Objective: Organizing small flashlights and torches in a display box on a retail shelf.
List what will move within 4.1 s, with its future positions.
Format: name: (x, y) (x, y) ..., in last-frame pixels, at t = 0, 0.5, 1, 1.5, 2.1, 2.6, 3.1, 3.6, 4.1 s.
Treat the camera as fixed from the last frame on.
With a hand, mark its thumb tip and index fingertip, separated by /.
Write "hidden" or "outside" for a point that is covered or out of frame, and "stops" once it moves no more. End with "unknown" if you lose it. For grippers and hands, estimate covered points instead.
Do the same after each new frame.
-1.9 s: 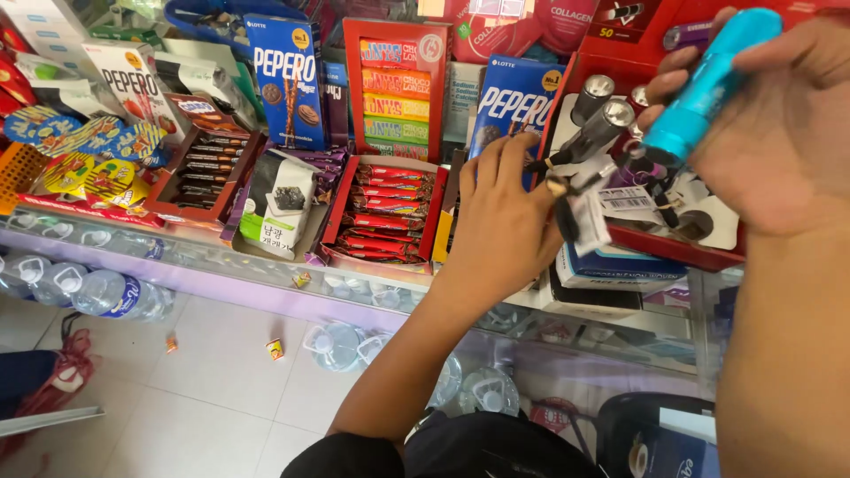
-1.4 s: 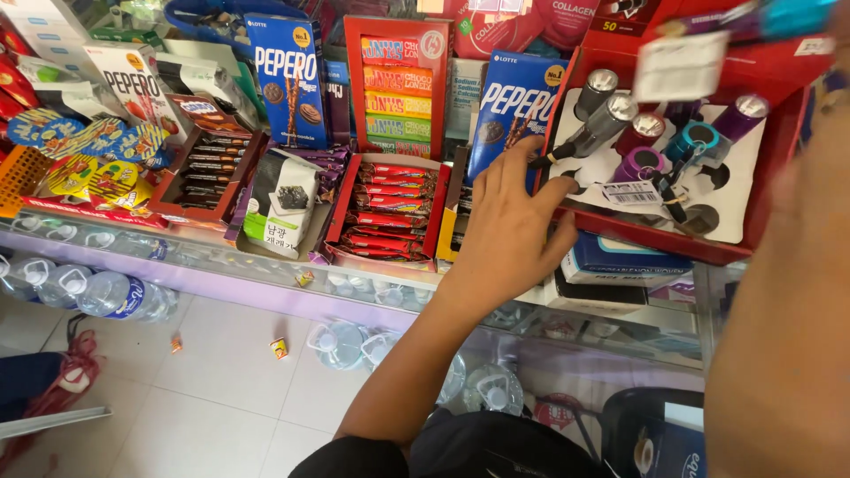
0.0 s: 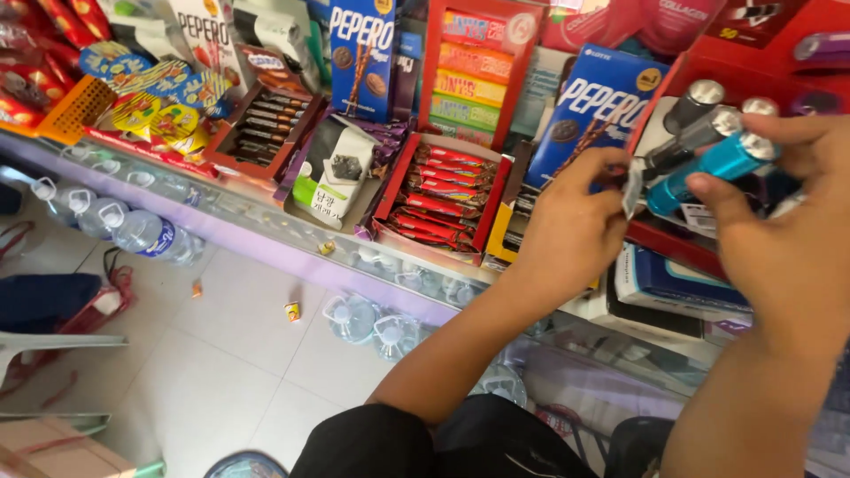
teal flashlight: (711, 170) (694, 167) (697, 171) (666, 191) (663, 177) (652, 183) (672, 182) stops
gray metal flashlight: (693, 137) (693, 137) (693, 137) (693, 137) (693, 137) (693, 137) (713, 136) (694, 137) (690, 133)
left hand: (623, 216)/(624, 206) (618, 220)/(621, 211) (615, 215)/(620, 210) (623, 222)/(620, 208) (625, 217)/(621, 203) (633, 222)/(616, 212) (653, 157)/(672, 124) (632, 131)/(664, 98) (626, 147)/(645, 136)
right hand: (699, 187)/(760, 157) (679, 197)/(744, 172) (689, 212)/(743, 191) (681, 216)/(706, 198) (665, 214)/(688, 204) (666, 211)/(683, 199) (759, 169)/(749, 130) (685, 118)/(722, 100) (697, 140)/(699, 105)

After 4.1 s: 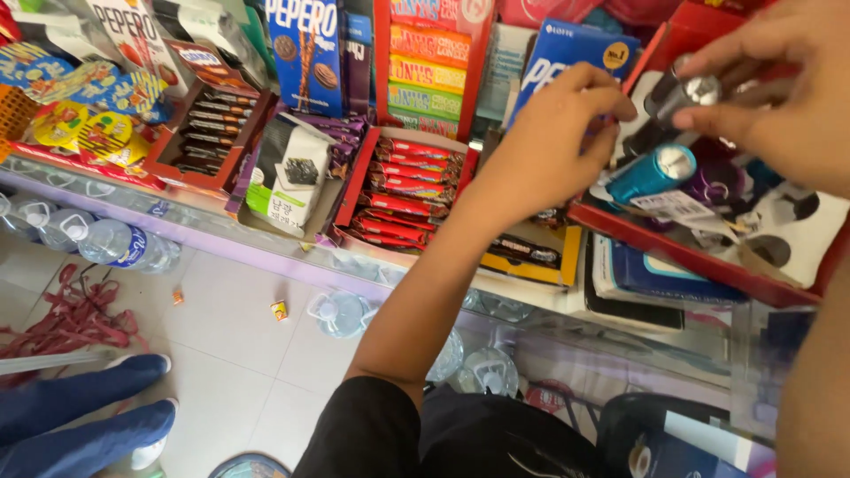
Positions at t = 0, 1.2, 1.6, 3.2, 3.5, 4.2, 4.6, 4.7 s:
gray metal flashlight: (677, 109) hidden (737, 78) hidden hidden hidden hidden hidden
left hand: (608, 128)/(628, 115) (711, 133)/(744, 99) (687, 124)/(736, 93) (711, 156)/(735, 123) (702, 150)/(721, 120) (662, 141)/(724, 109) (706, 160)/(708, 147) (709, 163)/(712, 151)
right hand: (685, 117)/(687, 76) (835, 140)/outside (744, 150)/(746, 112) unknown

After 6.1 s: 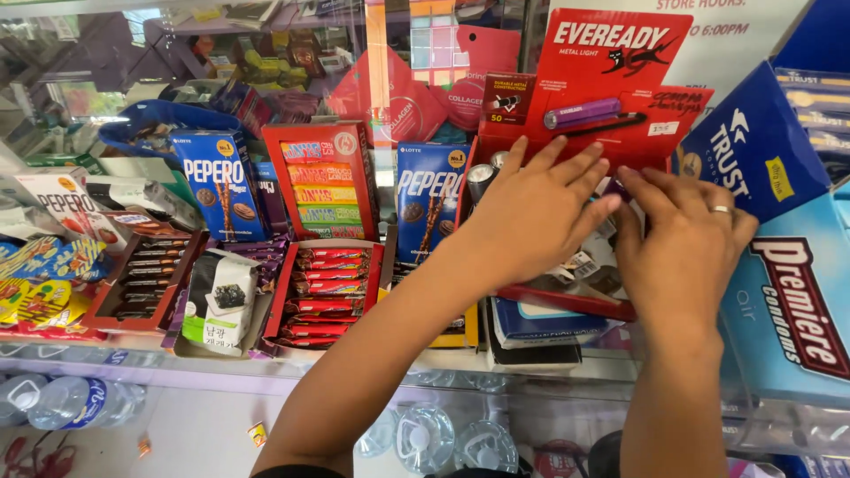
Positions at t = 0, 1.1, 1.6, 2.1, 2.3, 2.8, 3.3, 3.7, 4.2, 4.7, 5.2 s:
purple flashlight: hidden (648, 130) (611, 152) (579, 159) (585, 155) (581, 156) (631, 125) (625, 117) (621, 130) (611, 145) (595, 157)
left hand: (613, 209)/(600, 160) (599, 164)/(590, 101) (559, 176)/(557, 118) (566, 177)/(562, 144) (553, 177)/(555, 150) (542, 173)/(552, 143) (565, 182)/(567, 141) (582, 184)/(562, 130) (560, 177)/(563, 146) (540, 174)/(547, 164) (548, 138)/(553, 119)
right hand: (628, 209)/(629, 181) (693, 125)/(711, 99) (618, 162)/(635, 129) (593, 166)/(580, 127) (575, 159)/(573, 135) (583, 175)/(571, 138) (658, 135)/(671, 99) (640, 131)/(660, 94) (631, 130)/(655, 96) (622, 155)/(633, 115) (607, 162)/(613, 121)

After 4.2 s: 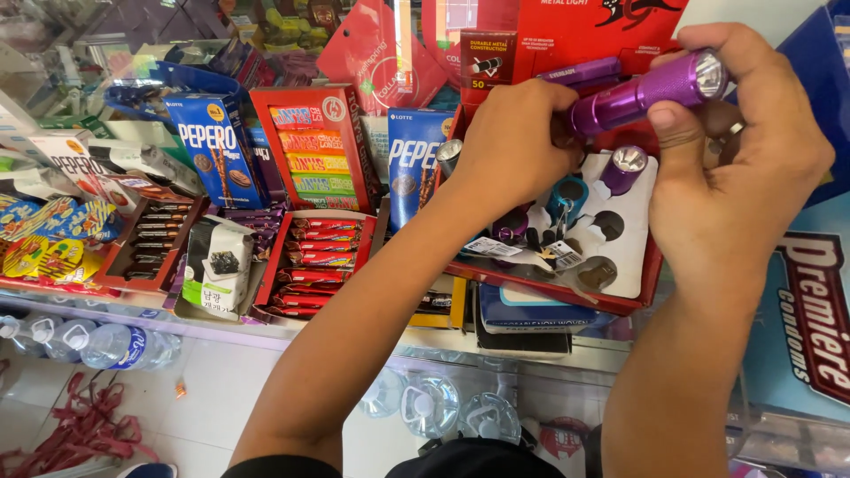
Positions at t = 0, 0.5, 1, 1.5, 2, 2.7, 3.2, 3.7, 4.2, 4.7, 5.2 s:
purple flashlight: (647, 96) (633, 115) (611, 131) (588, 140) (596, 132) (595, 123) (595, 127) (580, 134) (573, 146) (590, 138) (587, 148)
left hand: (572, 152)/(579, 114) (550, 148)/(559, 135) (559, 105)/(565, 82) (555, 111)/(573, 83) (568, 108)/(570, 92) (562, 120)/(549, 118) (555, 123)/(547, 122) (544, 112)/(555, 108) (549, 94)/(559, 90) (558, 93)/(572, 84) (571, 116)/(580, 93)
right hand: (657, 97)/(691, 53) (644, 128)/(660, 79) (626, 137)/(634, 85) (600, 152)/(593, 107) (610, 138)/(606, 97) (606, 141)/(597, 104) (583, 152)/(610, 114) (585, 147)/(586, 115) (599, 146)/(601, 111) (589, 141)/(608, 115) (584, 161)/(593, 127)

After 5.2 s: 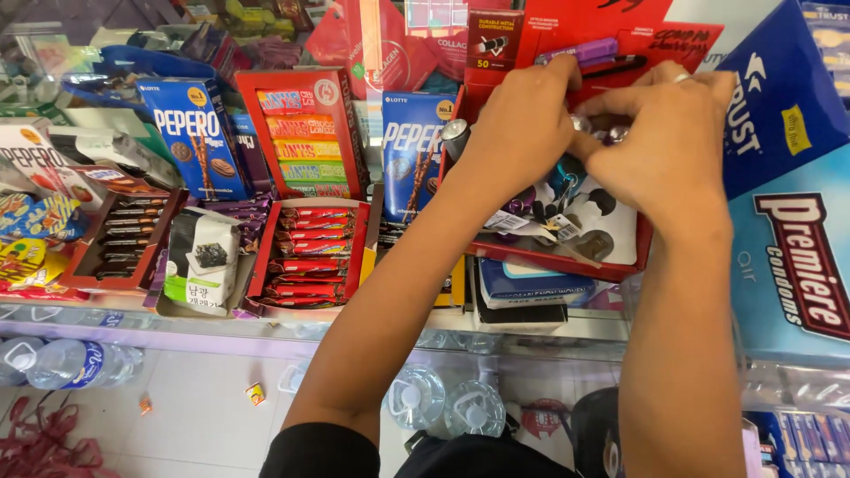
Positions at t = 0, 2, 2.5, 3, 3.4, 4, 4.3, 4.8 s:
purple flashlight: (579, 129) (571, 148) stops
purple flashlight: (521, 202) (521, 202) (534, 205) (534, 208) (537, 214) (538, 211) (529, 208) (531, 197)
right hand: (575, 143)/(583, 110) (511, 221)/(534, 175) (518, 222)/(551, 179) (533, 232)/(556, 182) (552, 254)/(565, 227) (562, 224)/(588, 184) (525, 234)/(548, 174) (512, 219)/(539, 190)

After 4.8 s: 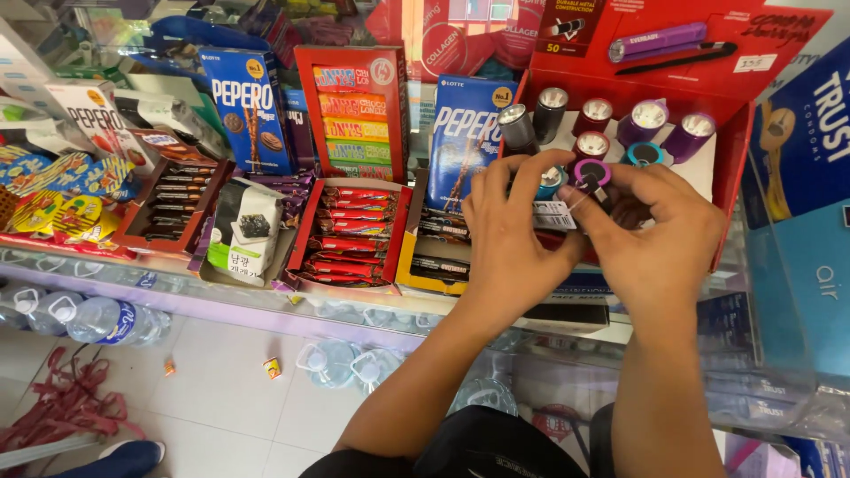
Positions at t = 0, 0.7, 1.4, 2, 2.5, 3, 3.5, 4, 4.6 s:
purple flashlight: (590, 178) (777, 171) (768, 201) (756, 159) (780, 145) (766, 156) (788, 154) (822, 165) (828, 114)
left hand: (575, 234)/(565, 153) (585, 233)/(568, 158) (640, 173)/(668, 126) (679, 269)/(658, 218) (682, 277)/(682, 225) (701, 292)/(692, 219) (699, 286)/(695, 215) (669, 244)/(691, 194) (653, 187)/(703, 125)
right hand: (568, 199)/(598, 172) (811, 136)/(788, 129) (712, 183)/(776, 175) (725, 173)/(795, 150) (753, 182)/(826, 148) (749, 192)/(813, 162) (768, 174)/(826, 145) (839, 198)/(848, 169) (811, 139)/outside

